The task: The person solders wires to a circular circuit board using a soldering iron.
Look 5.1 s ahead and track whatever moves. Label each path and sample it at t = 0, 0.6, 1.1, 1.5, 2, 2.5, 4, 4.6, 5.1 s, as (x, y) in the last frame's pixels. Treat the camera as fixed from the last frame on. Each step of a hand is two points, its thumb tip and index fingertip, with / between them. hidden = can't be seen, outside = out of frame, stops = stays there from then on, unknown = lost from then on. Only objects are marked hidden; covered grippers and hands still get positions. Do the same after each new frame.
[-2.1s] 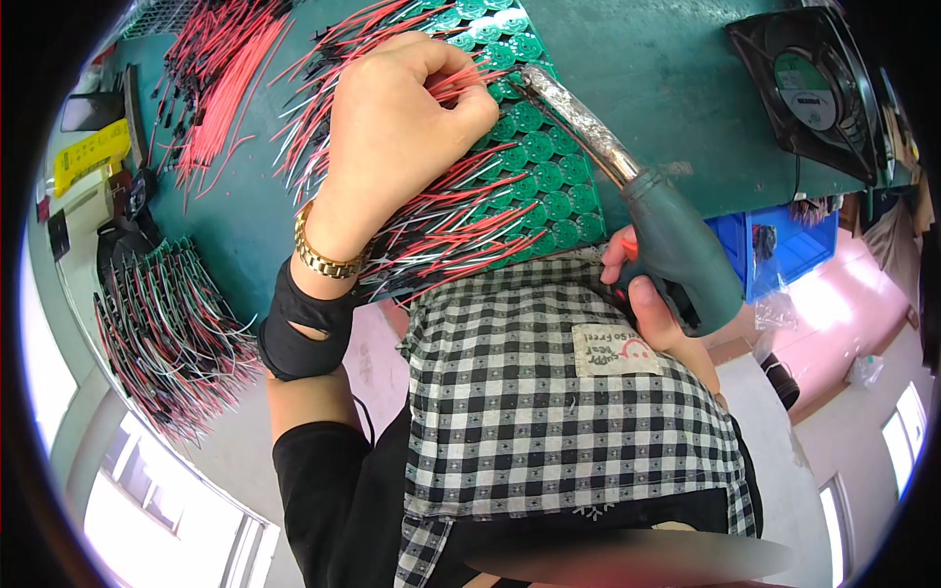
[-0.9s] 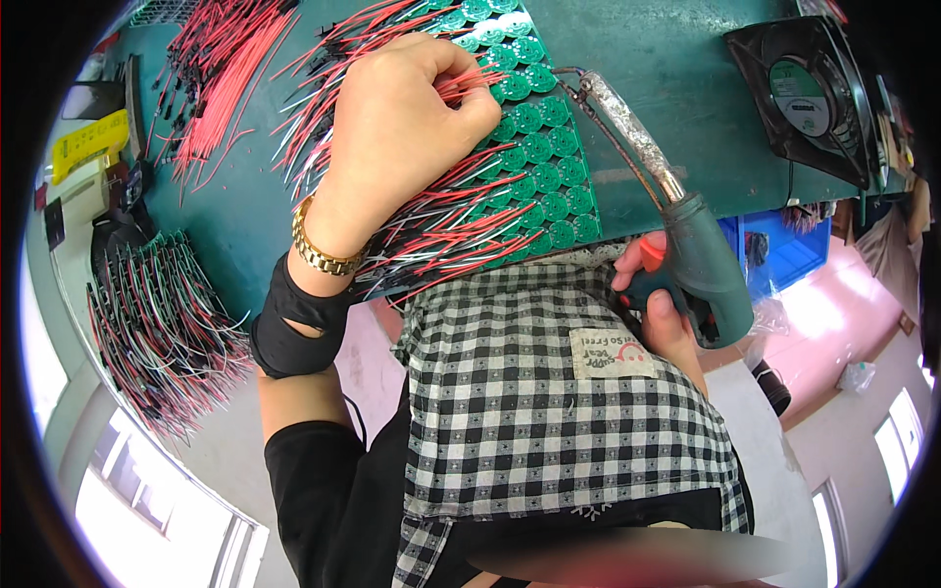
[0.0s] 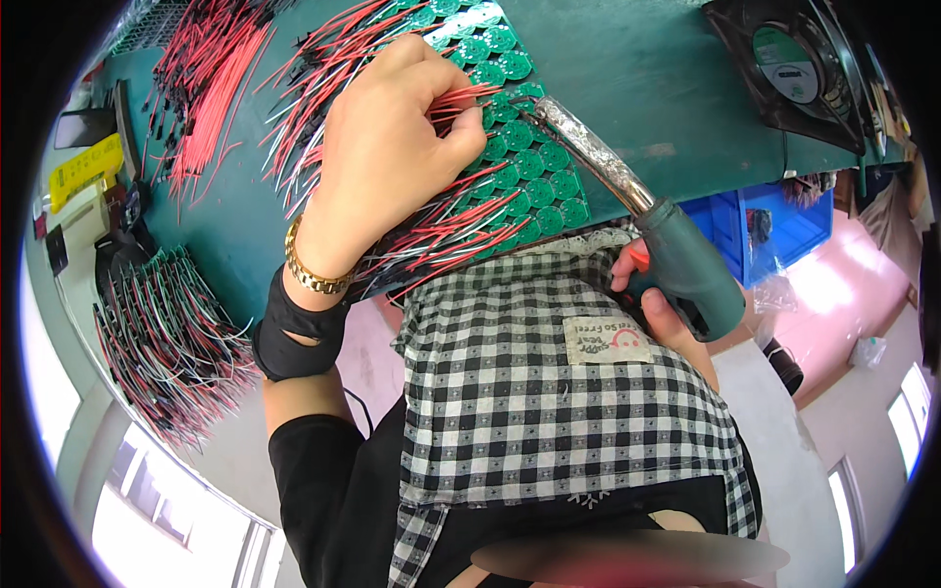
dark green soldering gun: (665, 232) (650, 221) (681, 218) (688, 225) (679, 230) (646, 235) (671, 258) (690, 258) (679, 252)
bunch of red wires: (456, 100) (460, 101) (435, 82) (410, 65) (458, 144) (457, 148) (484, 161) stops
right hand: (637, 292)/(629, 248) (621, 293)/(616, 247) (650, 297)/(640, 226) (656, 294)/(642, 230) (653, 299)/(638, 250) (626, 308)/(623, 256) (653, 320)/(641, 274) (659, 321)/(649, 269) (657, 319)/(645, 265)

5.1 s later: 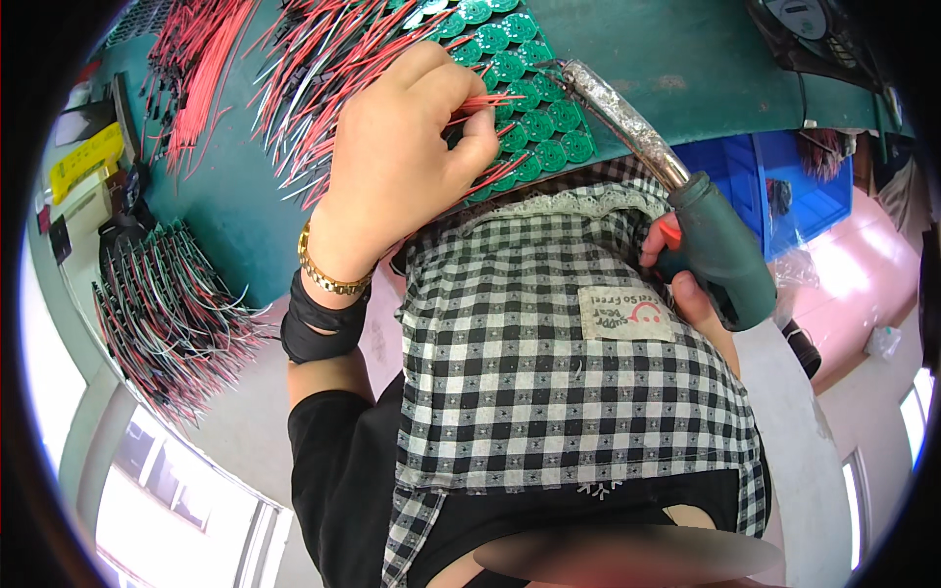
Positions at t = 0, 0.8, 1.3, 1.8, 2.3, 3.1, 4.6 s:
dark green soldering gun: (698, 206) (712, 235) (707, 235) (706, 231) (723, 224) (730, 254) (759, 142)
bunch of red wires: (473, 106) (494, 132) (494, 132) (492, 125) (498, 119) (504, 161) (511, 139)
left hand: (479, 113)/(475, 101) (501, 135)/(497, 126) (505, 133)/(504, 128) (503, 127)/(502, 121) (502, 122)/(500, 112) (515, 154)/(519, 143) (504, 158)/(499, 158)
right hand: (677, 282)/(662, 222) (695, 311)/(675, 240) (690, 308)/(673, 246) (683, 307)/(674, 243) (694, 299)/(684, 223) (703, 322)/(685, 256) (721, 237)/(693, 148)

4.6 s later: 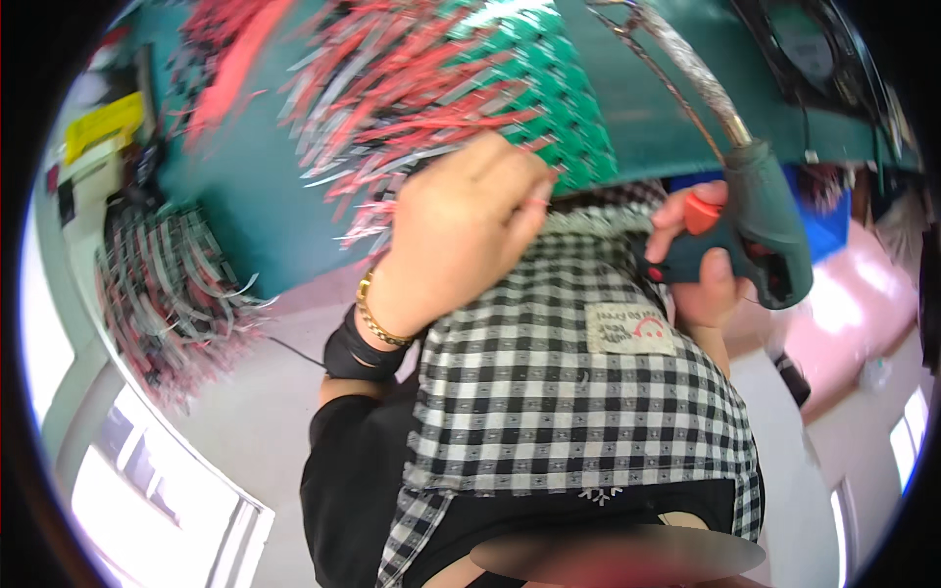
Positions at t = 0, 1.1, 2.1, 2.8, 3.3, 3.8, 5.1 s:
dark green soldering gun: (753, 176) (782, 180) (762, 195) (758, 140) (767, 158) (760, 159) (738, 97)
left hand: (529, 182)/(526, 180) outside outside unknown
right hand: (719, 260)/(695, 184) (748, 254)/(730, 183) (724, 262)/(712, 193) (734, 219)/(711, 160) (731, 233)/(714, 166) (728, 234)/(711, 166) (706, 183)/(684, 117)

